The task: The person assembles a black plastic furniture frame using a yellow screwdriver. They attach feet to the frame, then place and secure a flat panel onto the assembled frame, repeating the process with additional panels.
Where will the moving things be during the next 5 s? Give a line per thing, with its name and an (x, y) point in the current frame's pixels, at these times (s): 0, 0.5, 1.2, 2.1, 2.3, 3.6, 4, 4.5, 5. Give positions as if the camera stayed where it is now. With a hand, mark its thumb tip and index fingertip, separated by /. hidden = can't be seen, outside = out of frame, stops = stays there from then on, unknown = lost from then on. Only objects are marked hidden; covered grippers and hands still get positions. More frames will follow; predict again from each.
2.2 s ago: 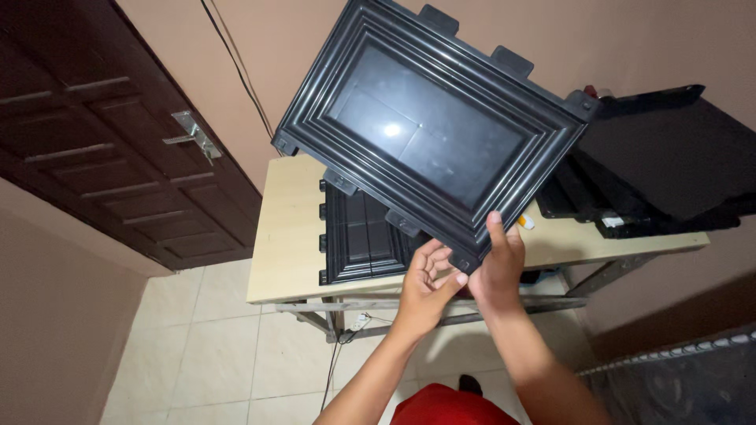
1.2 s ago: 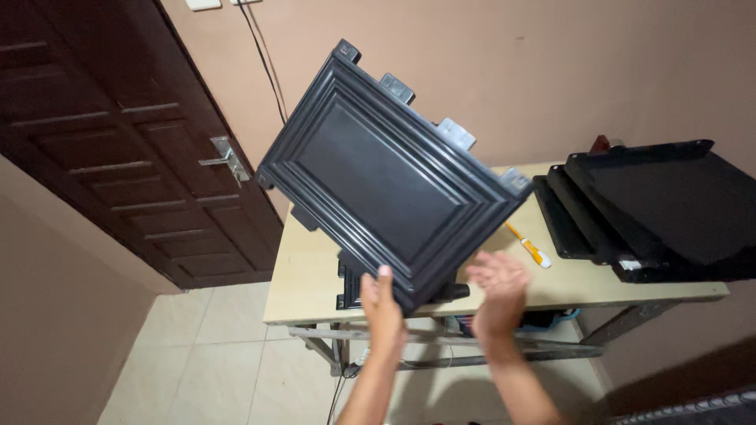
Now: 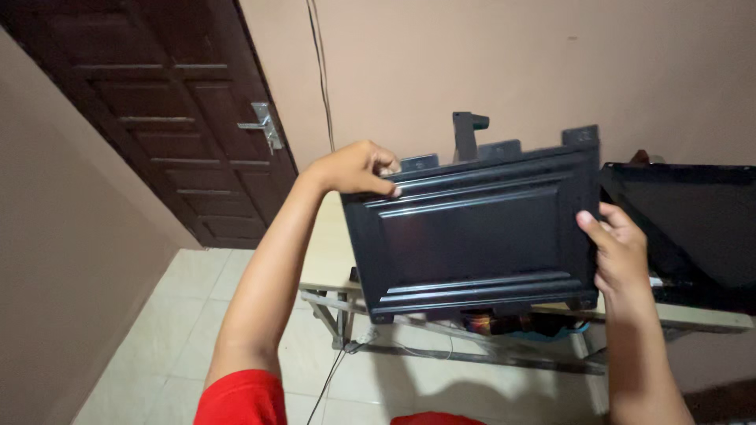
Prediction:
black plastic ridged panel with tabs: (472, 234) (511, 221) (510, 214) (451, 212) (455, 214) (446, 254) (461, 254) (421, 238) (296, 268)
left hand: (395, 192)/(394, 179) (379, 210)/(384, 191) (377, 263)/(374, 226) (334, 271)/(338, 243) (340, 271)/(341, 240) (327, 231)/(350, 208) (344, 233)/(366, 209) (302, 224)/(328, 204) (303, 262)/(332, 249)
right hand: (583, 214)/(583, 203) (622, 238)/(622, 230) (615, 231)/(611, 226) (551, 316)/(573, 222) (544, 316)/(587, 229) (560, 273)/(575, 227) (573, 271)/(589, 228) (538, 256)/(547, 210) (404, 304)/(421, 276)

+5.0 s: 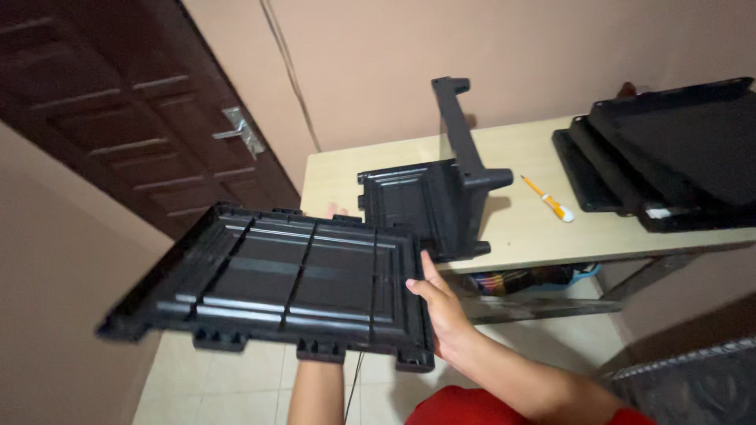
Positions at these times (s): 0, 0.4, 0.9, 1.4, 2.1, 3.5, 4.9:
black plastic ridged panel with tabs: (295, 274) (283, 257) (311, 226) (342, 212) (382, 175) (385, 175) (387, 170)
left hand: (302, 266)/(327, 246) (298, 260)/(315, 244) (278, 248)/(295, 249) (296, 223)/(305, 226) (338, 173)/(340, 185) (343, 169)/(344, 179) (342, 169)/(341, 166)
right hand: (412, 284)/(423, 252) (389, 293)/(374, 294) (447, 273)/(427, 275) (501, 223)/(492, 209) (495, 221)/(495, 183) (484, 231)/(490, 184) (468, 229)/(491, 187)

